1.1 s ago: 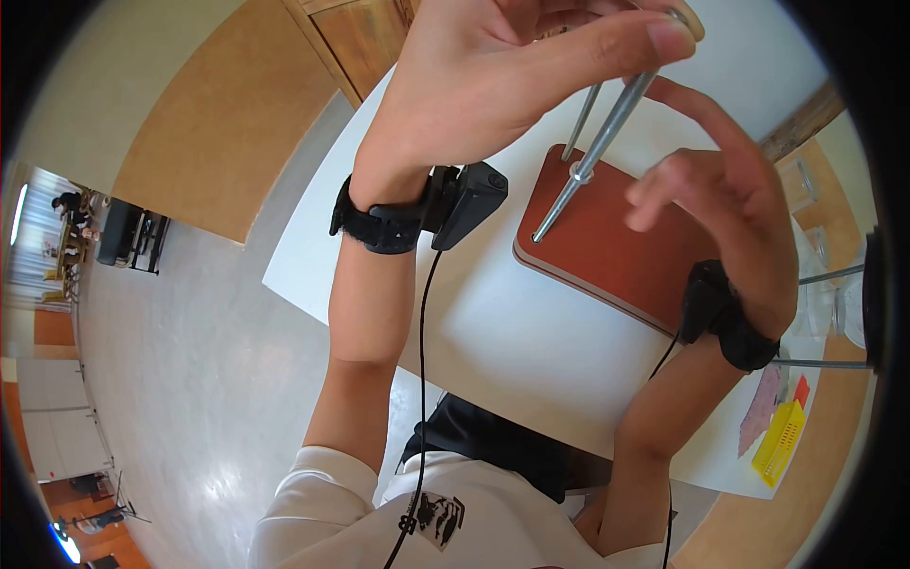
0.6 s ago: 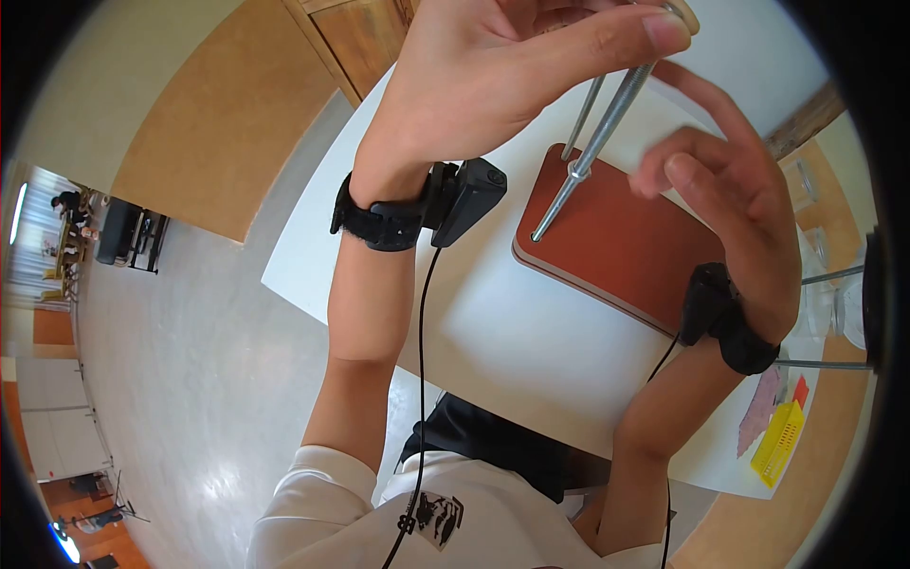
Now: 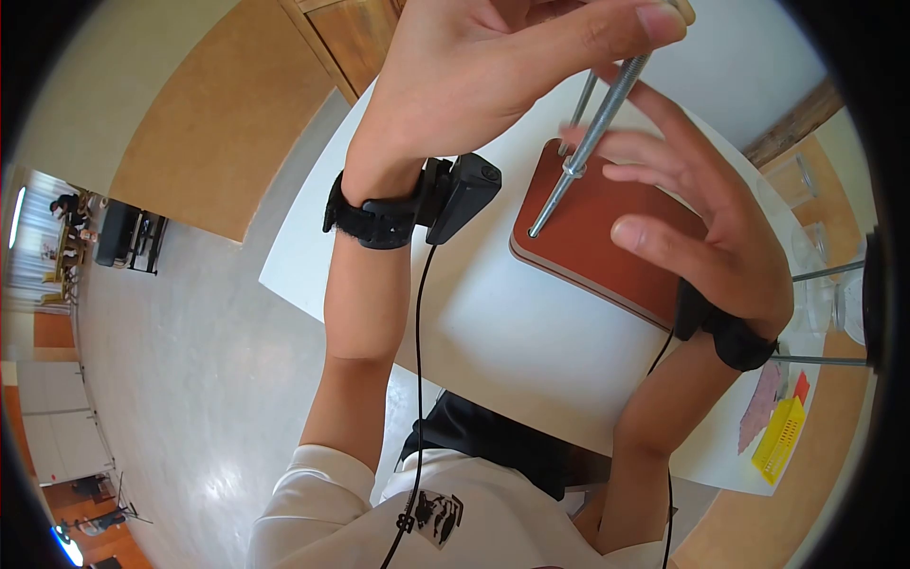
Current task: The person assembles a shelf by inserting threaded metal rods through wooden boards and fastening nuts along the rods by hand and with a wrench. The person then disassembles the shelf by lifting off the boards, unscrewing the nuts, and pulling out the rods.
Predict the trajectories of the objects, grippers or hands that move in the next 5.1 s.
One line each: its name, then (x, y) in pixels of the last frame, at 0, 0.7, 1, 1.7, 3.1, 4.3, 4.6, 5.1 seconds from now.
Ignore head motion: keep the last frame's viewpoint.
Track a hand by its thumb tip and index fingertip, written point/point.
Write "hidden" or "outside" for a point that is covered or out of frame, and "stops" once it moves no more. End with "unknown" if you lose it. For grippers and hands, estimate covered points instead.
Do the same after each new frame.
left hand: (642, 31)/outside (649, 28)/outside (657, 44)/(665, 11) (648, 36)/(659, 10) (648, 31)/outside (649, 28)/(654, 1) (649, 35)/(666, 7) (660, 34)/(670, 19)
right hand: (637, 205)/(626, 66) (646, 207)/(620, 98) (645, 202)/(614, 106) (632, 217)/(604, 96) (635, 207)/(606, 111) (559, 191)/(563, 155) (571, 188)/(570, 160) (567, 188)/(573, 170)

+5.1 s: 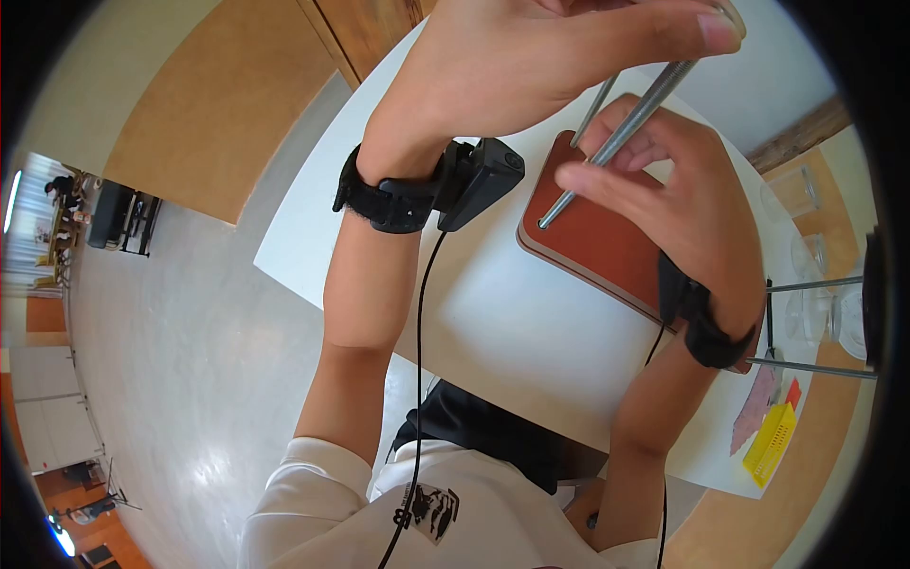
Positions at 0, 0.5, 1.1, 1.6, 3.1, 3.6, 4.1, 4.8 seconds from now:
left hand: (708, 39)/(714, 27) (697, 19)/(706, 6) (696, 31)/(707, 14) (700, 19)/(708, 8) (704, 23)/(708, 8) (713, 53)/(720, 37) (712, 38)/(714, 21) (713, 24)/(715, 9)
right hand: (588, 181)/(594, 162) (643, 228)/(623, 128) (671, 230)/(651, 111) (642, 221)/(627, 94) (661, 251)/(642, 121) (637, 215)/(613, 130) (581, 190)/(584, 157) (651, 233)/(623, 128)

